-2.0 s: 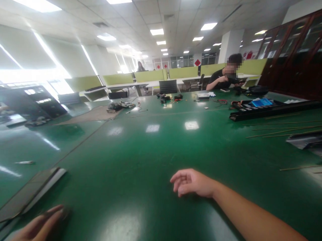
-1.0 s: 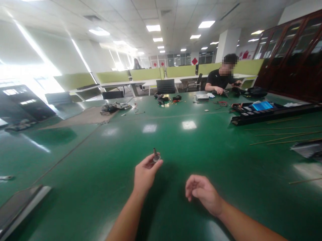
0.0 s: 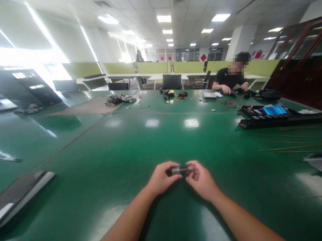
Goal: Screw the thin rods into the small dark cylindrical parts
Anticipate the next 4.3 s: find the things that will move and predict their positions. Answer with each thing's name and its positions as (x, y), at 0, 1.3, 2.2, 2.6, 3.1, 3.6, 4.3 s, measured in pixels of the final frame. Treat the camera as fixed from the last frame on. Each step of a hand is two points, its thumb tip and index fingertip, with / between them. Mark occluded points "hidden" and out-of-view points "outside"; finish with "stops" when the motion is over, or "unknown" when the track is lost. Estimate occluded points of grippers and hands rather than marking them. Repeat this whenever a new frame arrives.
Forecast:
right hand: (188, 179)/(185, 166) (185, 178)/(181, 172) (185, 176)/(182, 175) stops

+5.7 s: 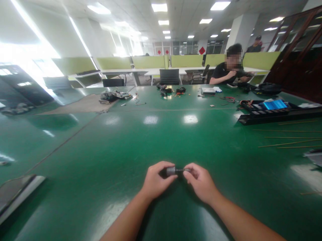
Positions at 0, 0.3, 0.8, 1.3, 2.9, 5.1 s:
left hand: (175, 175)/(174, 168) (175, 175)/(174, 167) (176, 175)/(174, 167) (175, 175)/(173, 167) (139, 189)/(136, 172) unknown

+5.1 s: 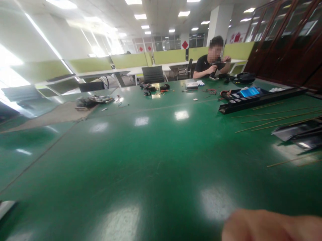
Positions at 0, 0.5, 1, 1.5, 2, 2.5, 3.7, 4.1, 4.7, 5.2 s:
dark metal cylinder with thin rod: hidden hidden (112, 174) (157, 168) (160, 169) stops

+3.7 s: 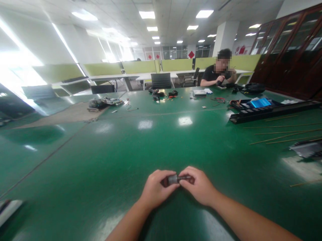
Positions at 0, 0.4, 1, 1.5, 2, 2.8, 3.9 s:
right hand: (181, 182)/(179, 180) (181, 181)/(180, 180) (182, 181)/(180, 180) (181, 181)/(180, 179) (182, 180)/(180, 180) (182, 178)/(182, 179) (184, 175)/(184, 178)

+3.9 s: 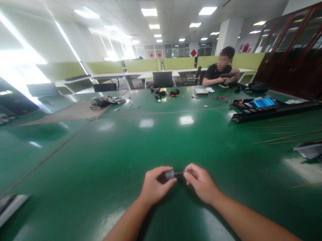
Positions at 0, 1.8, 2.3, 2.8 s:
dark metal cylinder with thin rod: (172, 175) (139, 158) hidden hidden
left hand: (175, 179)/(173, 171) (146, 164)/(142, 157) unknown
right hand: (185, 174)/(185, 177) (189, 163)/(186, 174) (187, 164)/(185, 174) (182, 176)/(179, 177)

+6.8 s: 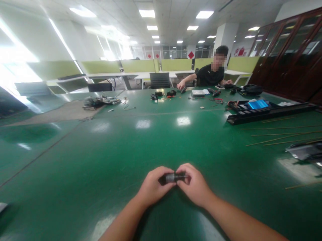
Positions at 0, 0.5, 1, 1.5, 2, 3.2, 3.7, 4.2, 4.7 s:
right hand: (181, 183)/(177, 176) (180, 181)/(177, 178) (178, 179)/(177, 179) stops

